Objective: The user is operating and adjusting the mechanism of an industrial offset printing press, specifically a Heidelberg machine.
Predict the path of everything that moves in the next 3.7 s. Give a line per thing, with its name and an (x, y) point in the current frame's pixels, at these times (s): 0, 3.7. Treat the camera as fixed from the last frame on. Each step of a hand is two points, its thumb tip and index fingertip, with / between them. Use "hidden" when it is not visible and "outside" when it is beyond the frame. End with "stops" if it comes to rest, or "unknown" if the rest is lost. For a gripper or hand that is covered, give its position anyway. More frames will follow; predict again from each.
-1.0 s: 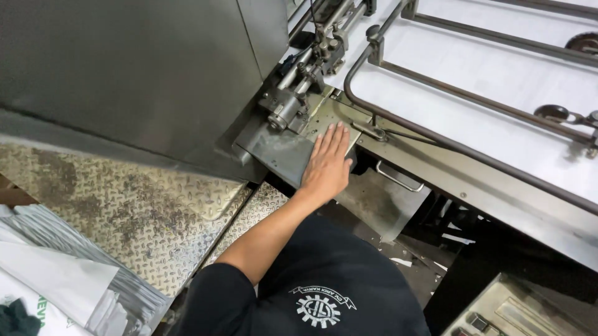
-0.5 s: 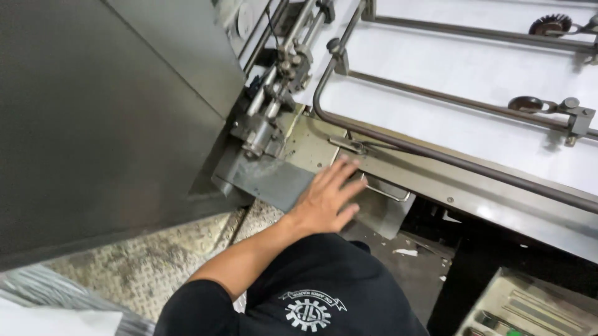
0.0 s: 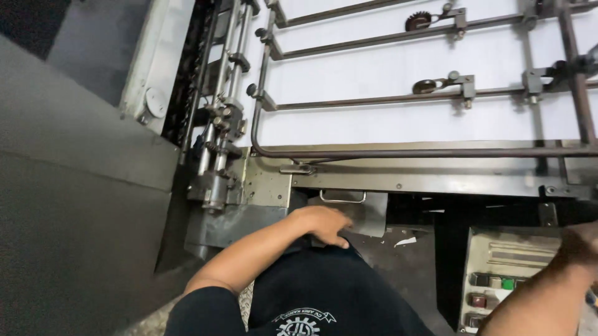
left hand: (344, 250)/(353, 230) (345, 224)/(337, 215)

